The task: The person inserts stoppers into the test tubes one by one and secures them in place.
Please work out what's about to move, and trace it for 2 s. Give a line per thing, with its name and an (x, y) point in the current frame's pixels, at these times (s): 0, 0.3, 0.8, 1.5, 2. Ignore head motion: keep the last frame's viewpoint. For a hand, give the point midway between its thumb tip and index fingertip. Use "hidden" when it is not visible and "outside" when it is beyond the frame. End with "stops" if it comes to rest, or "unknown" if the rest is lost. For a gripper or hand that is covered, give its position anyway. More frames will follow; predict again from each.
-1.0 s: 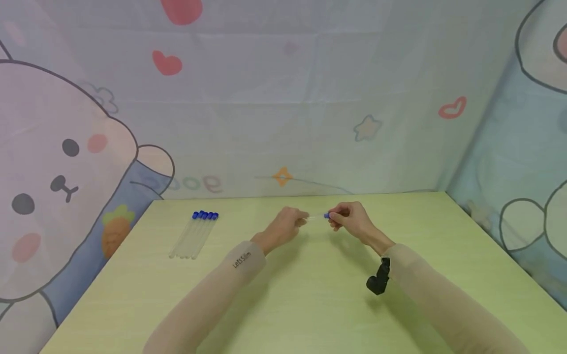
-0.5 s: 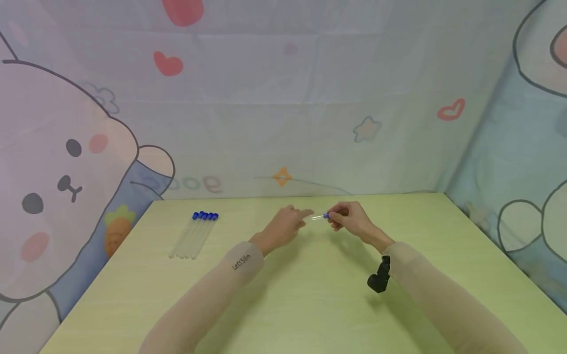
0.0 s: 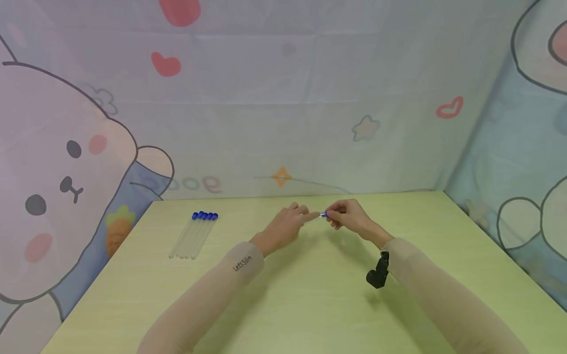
clear test tube with blue stopper: (310, 217) (311, 217) (301, 216) (275, 211) (252, 209)
left hand: (306, 215) (306, 216) (296, 214) (273, 210) (252, 210)
right hand: (323, 212) (323, 212) (327, 208) (334, 208) (335, 208)

